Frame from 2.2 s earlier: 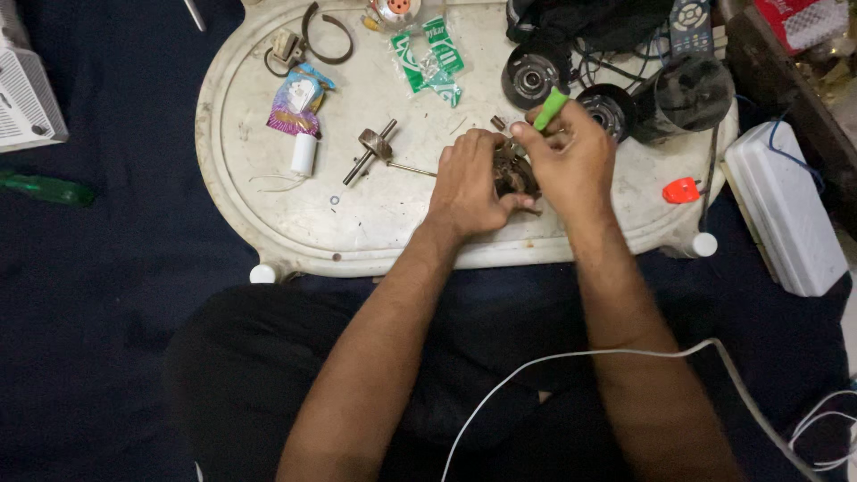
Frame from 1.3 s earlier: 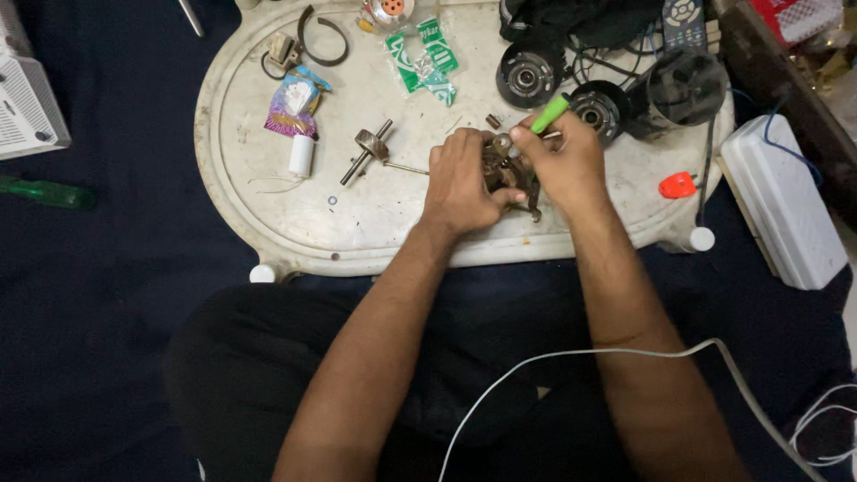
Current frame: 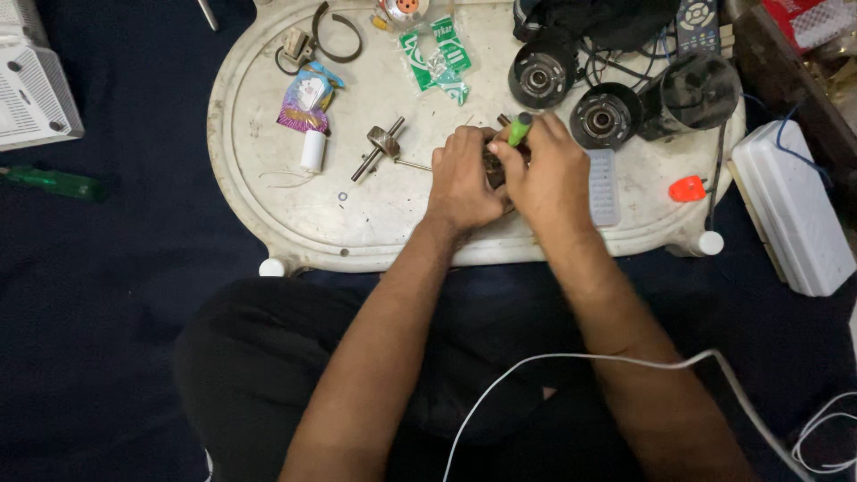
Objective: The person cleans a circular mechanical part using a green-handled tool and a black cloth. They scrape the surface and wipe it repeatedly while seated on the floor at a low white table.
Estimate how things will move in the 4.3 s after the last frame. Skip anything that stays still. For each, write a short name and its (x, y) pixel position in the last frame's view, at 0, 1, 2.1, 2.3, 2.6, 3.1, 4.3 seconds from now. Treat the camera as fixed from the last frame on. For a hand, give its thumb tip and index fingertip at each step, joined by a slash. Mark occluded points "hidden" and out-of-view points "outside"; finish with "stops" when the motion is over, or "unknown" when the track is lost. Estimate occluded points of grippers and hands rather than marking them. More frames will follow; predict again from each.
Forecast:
green-handled screwdriver: (518, 131) (559, 121) (508, 138) (508, 134) (607, 105) (533, 125) (554, 127)
left hand: (516, 180)/(493, 131) (534, 199)/(499, 134) (501, 165)/(490, 137) (504, 177)/(488, 135) (530, 193)/(487, 137) (534, 204)/(505, 140) (529, 199)/(497, 137)
right hand: (495, 144)/(511, 135) (540, 116)/(537, 124) (490, 145)/(508, 140) (494, 145)/(516, 141) (597, 91)/(587, 98) (514, 139)/(521, 130) (535, 131)/(541, 125)

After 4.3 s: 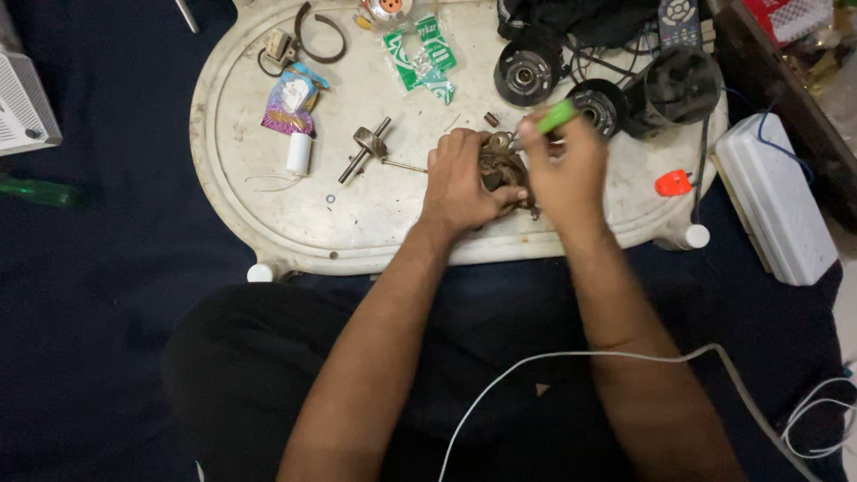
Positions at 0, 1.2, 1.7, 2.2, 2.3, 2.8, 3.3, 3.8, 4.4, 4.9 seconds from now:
green-handled screwdriver: (546, 123) (543, 125) (534, 122) (498, 143) (497, 147) (493, 153) (515, 155) (541, 138) (517, 142) (490, 172)
round metal motor stator with copper windings: (499, 171) (470, 180) (477, 182) (467, 179) (466, 180) (467, 178) (466, 173) (472, 168) (468, 167) (462, 155)
left hand: (523, 197)/(490, 135) (462, 154)/(457, 139) (481, 161)/(461, 148) (470, 157)/(453, 143) (469, 160)/(447, 143) (468, 134)/(447, 147) (458, 140)/(439, 150) (472, 145)/(442, 146) (473, 149)/(441, 142) (473, 142)/(441, 137)
right hand: (527, 128)/(533, 122) (518, 126)/(525, 121) (505, 133)/(512, 128) (482, 154)/(491, 147) (478, 156)/(491, 148) (476, 156)/(484, 150) (493, 154)/(502, 151) (518, 139)/(526, 133) (495, 148)/(503, 142) (478, 167)/(484, 156)

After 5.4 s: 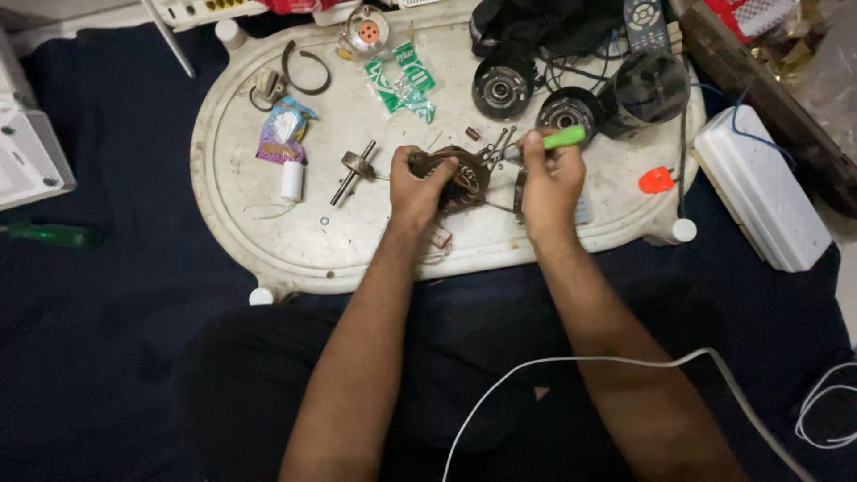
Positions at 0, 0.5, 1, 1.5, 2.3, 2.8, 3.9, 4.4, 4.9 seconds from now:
green-handled screwdriver: (552, 141) (521, 144) (477, 178) (521, 150) (530, 152) (519, 146) (517, 160) (503, 153) (497, 151)
round metal motor stator with copper windings: (455, 178) (456, 175) (450, 170) (451, 172) (449, 158) stops
left hand: (453, 162)/(427, 157) (450, 157)/(428, 152) (450, 150)/(426, 149) (442, 152)/(421, 153) (445, 154)/(429, 124) (468, 182)/(430, 123) (467, 198)/(424, 119) (467, 196)/(419, 118) (462, 198)/(417, 121)
right hand: (532, 131)/(531, 133) (498, 144)/(503, 144) (458, 171)/(468, 166) (499, 146)/(505, 144) (521, 143)/(511, 147) (504, 144)/(503, 142) (496, 156)/(499, 151) (480, 153)/(486, 148) (475, 154)/(479, 150)

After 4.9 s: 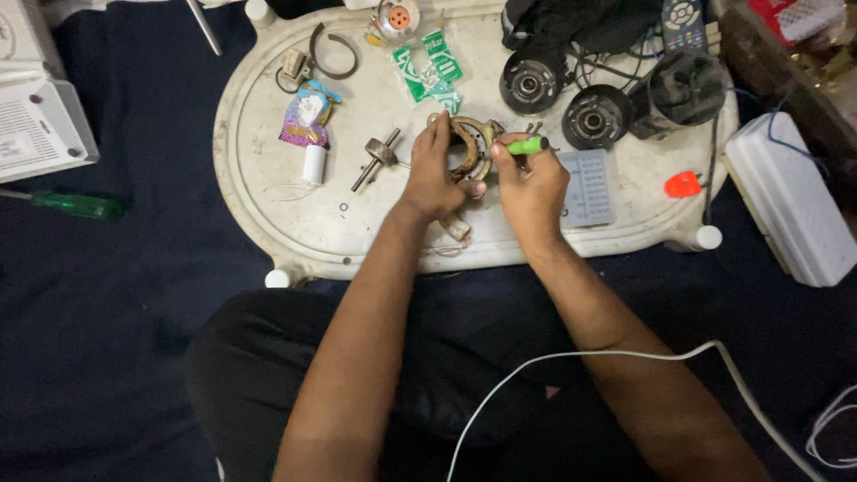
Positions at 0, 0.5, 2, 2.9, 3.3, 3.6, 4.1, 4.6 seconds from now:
green-handled screwdriver: (520, 147) (547, 163) (493, 213) (513, 180) (531, 188) (513, 201) (478, 227) (492, 202)
left hand: (479, 194)/(439, 114) (464, 176)/(459, 112) (480, 198)/(452, 114) (485, 207)/(459, 115) (485, 197)/(459, 112) (454, 169)/(457, 115) (470, 180)/(450, 113) (477, 187)/(456, 115)
right hand: (497, 149)/(502, 145) (531, 154)/(530, 158) (479, 203)/(483, 189) (492, 177)/(492, 167) (506, 176)/(503, 171) (489, 191)/(490, 181) (467, 213)/(460, 196) (478, 190)/(479, 172)

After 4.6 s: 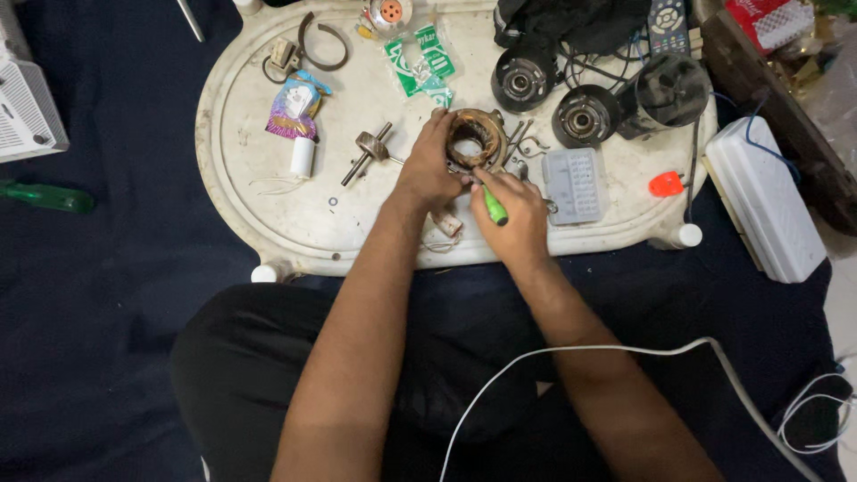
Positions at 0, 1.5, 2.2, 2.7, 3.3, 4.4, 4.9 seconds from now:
green-handled screwdriver: (490, 201) (527, 193) (552, 160) (551, 138) (519, 152) (511, 164) (506, 164)
left hand: (471, 186)/(451, 113) (474, 184)/(453, 111) (469, 164)/(451, 124) (476, 165)/(461, 117) (470, 155)/(465, 114) (471, 154)/(466, 115) (493, 177)/(470, 108)
right hand: (476, 189)/(477, 170) (502, 175)/(493, 165) (523, 147)/(523, 140) (534, 129)/(528, 125) (503, 146)/(513, 130) (498, 156)/(504, 142) (492, 157)/(496, 137)

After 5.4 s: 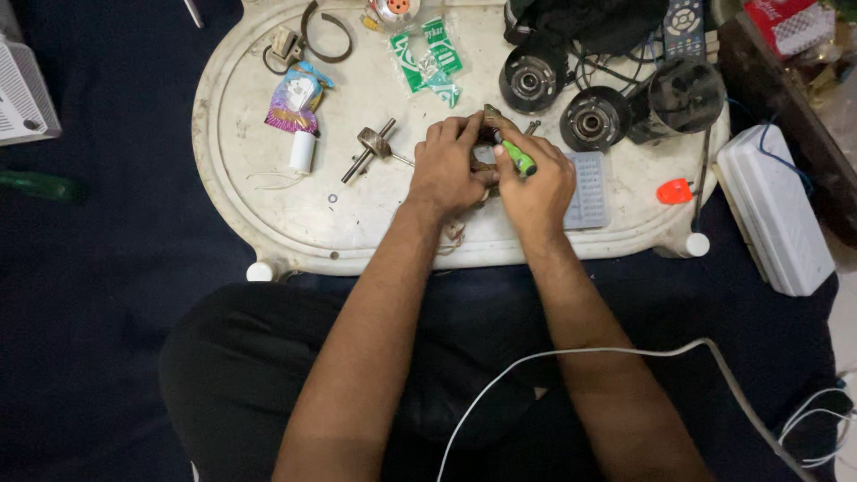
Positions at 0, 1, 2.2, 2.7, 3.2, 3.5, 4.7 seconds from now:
green-handled screwdriver: (514, 154) (542, 135) (552, 150) (541, 133) (602, 125) (530, 155) (440, 190)
round metal motor stator with copper windings: (485, 149) (487, 152) (485, 157) (489, 139) (483, 147) (471, 148) (398, 125)
left hand: (493, 179)/(479, 113) (501, 168)/(479, 113) (453, 154)/(451, 158) (457, 135)/(450, 124) (453, 147)/(441, 136) (443, 143)/(430, 136) (370, 133)/(355, 132)
right hand: (497, 151)/(505, 134) (524, 131)/(528, 123) (540, 153)/(547, 150) (527, 139)/(525, 136) (583, 135)/(591, 121) (518, 168)/(528, 165) (456, 198)/(446, 184)

